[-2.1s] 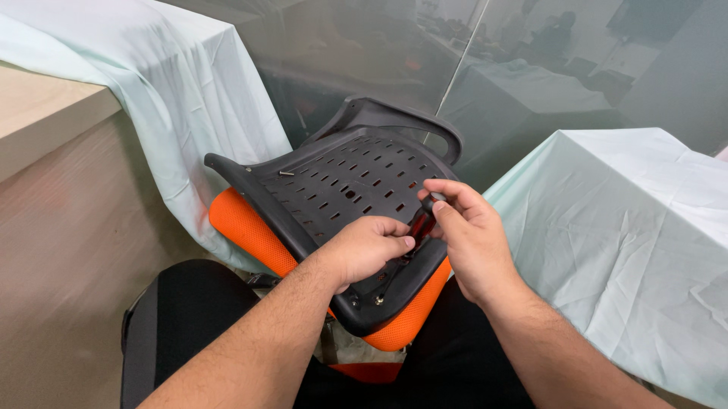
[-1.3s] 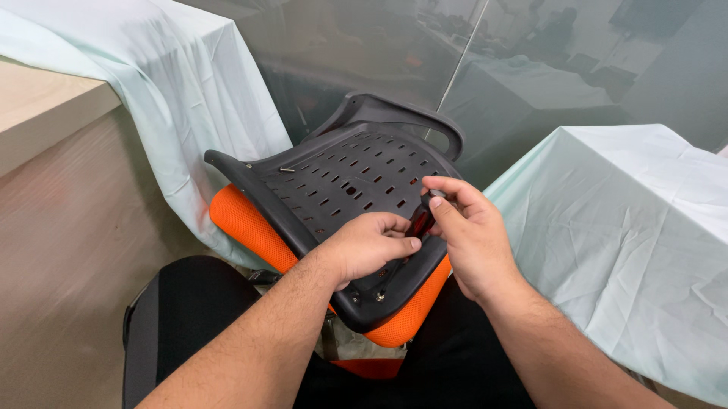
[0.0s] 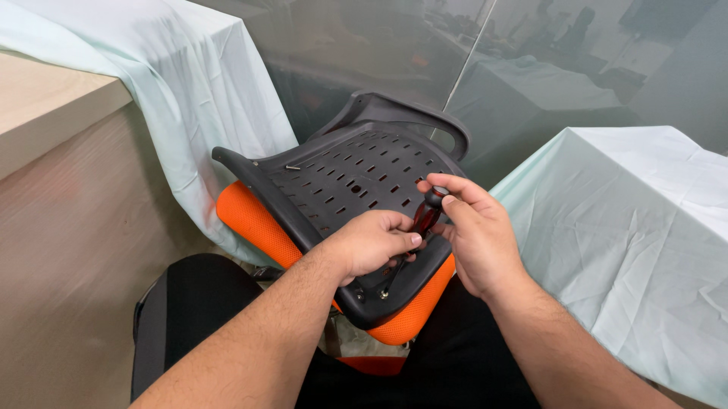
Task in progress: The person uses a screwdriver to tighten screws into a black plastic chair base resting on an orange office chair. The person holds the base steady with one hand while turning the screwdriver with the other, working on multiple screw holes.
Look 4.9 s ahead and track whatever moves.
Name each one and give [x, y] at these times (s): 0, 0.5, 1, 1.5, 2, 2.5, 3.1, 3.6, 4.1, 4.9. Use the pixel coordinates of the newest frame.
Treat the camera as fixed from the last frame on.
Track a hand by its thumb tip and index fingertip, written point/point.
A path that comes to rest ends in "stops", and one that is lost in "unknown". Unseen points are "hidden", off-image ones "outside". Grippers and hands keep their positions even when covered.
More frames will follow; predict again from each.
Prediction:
right hand: [448, 198]/[432, 182] [442, 191]/[427, 182] [445, 195]/[433, 179] [448, 192]/[428, 182] [434, 196]/[421, 182] [443, 195]/[429, 181] [444, 193]/[429, 185] [447, 194]/[436, 182] [452, 193]/[439, 182] [453, 195]/[434, 182]

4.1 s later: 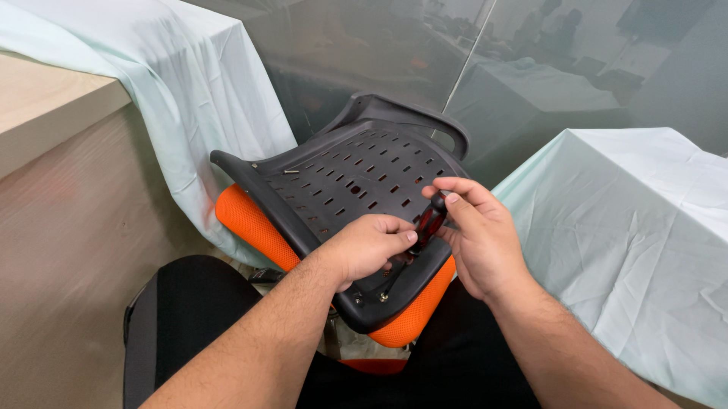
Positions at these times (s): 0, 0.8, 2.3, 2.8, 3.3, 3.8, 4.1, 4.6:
left hand: [414, 236]/[420, 237] [419, 238]/[423, 245] [417, 242]/[421, 248] [424, 254]/[416, 245] [378, 301]/[376, 286] [376, 290]/[387, 267] [375, 288]/[378, 272] [375, 288]/[377, 280]
right hand: [452, 196]/[438, 184] [453, 198]/[434, 185] [449, 194]/[434, 184] [440, 191]/[425, 182] [442, 192]/[428, 186] [438, 200]/[434, 178] stops

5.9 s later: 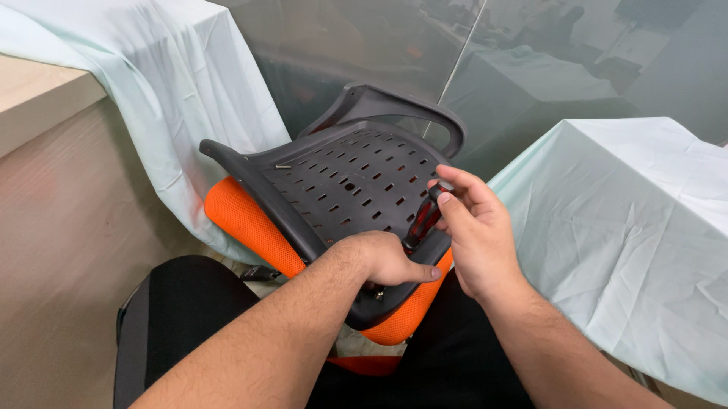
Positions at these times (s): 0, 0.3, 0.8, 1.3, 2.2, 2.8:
left hand: [441, 277]/[393, 271] [389, 297]/[382, 284] [371, 286]/[374, 272] [433, 229]/[435, 242] [422, 233]/[420, 233] [421, 236]/[418, 240]
right hand: [445, 195]/[440, 172] [436, 197]/[434, 169] [437, 202]/[437, 171] [455, 192]/[445, 175] [450, 190]/[430, 173] [437, 189]/[424, 170]

